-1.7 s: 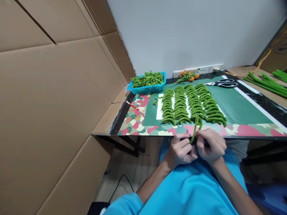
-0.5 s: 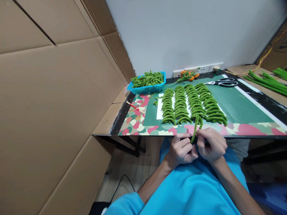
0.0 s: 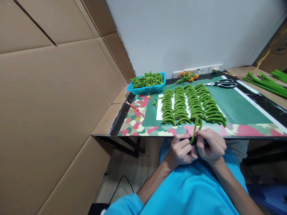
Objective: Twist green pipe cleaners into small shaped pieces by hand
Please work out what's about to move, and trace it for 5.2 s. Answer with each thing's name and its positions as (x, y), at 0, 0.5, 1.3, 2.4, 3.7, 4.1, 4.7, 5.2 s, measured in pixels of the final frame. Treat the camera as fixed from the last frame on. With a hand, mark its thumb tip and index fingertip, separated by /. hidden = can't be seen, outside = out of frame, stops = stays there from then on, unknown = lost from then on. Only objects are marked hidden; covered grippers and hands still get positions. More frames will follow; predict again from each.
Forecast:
green pipe cleaner: (195, 132) (195, 132) (195, 132) (195, 131) (207, 139) (207, 137) (202, 129) (195, 133)
left hand: (194, 147)/(193, 153) (194, 147)/(192, 153) (194, 147)/(192, 153) (195, 147)/(193, 153) (208, 136)/(203, 140) (206, 135)/(203, 138) (193, 124)/(196, 125) (191, 121)/(191, 111)
right hand: (199, 136)/(194, 134) (198, 135)/(194, 134) (199, 135)/(195, 135) (198, 135)/(195, 134) (244, 106)/(243, 103) (251, 104)/(251, 101) (229, 105)/(207, 113) (211, 109)/(193, 121)

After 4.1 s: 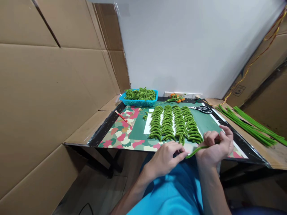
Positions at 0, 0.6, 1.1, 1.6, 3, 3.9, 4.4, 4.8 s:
green pipe cleaner: (189, 156) (185, 148) (180, 151) (186, 145) (191, 143) (190, 141) (191, 145) (189, 144)
left hand: (189, 154)/(186, 157) (179, 143)/(181, 143) (177, 140)/(177, 130) (185, 136)/(188, 143) (188, 142)/(181, 151) (186, 140)/(180, 150) (189, 143)/(180, 154) (188, 142)/(182, 153)
right hand: (221, 131)/(221, 128) (207, 129)/(191, 134) (194, 131)/(179, 139) (194, 133)/(180, 128) (214, 134)/(199, 132) (209, 129)/(200, 140) (213, 137)/(201, 149) (199, 136)/(190, 146)

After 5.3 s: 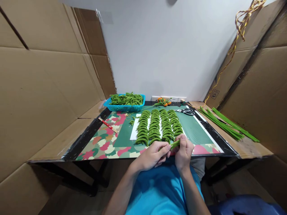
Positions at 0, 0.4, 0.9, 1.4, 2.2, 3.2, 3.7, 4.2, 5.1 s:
left hand: (172, 145)/(168, 156) (173, 145)/(167, 156) (173, 147)/(168, 157) (173, 146)/(169, 156) (174, 148)/(170, 158) (175, 149)/(170, 159) stops
right hand: (184, 135)/(176, 144) (183, 135)/(176, 142) (185, 134)/(181, 135) (183, 135)/(180, 135) (178, 139)/(175, 140) (179, 140)/(175, 142) (178, 141)/(174, 143) (176, 145)/(172, 146) (175, 145)/(171, 146)

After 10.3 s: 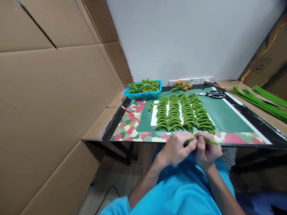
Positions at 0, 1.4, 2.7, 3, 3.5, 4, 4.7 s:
left hand: (202, 142)/(191, 149) (200, 143)/(189, 149) (198, 144)/(192, 152) (198, 145)/(192, 152) stops

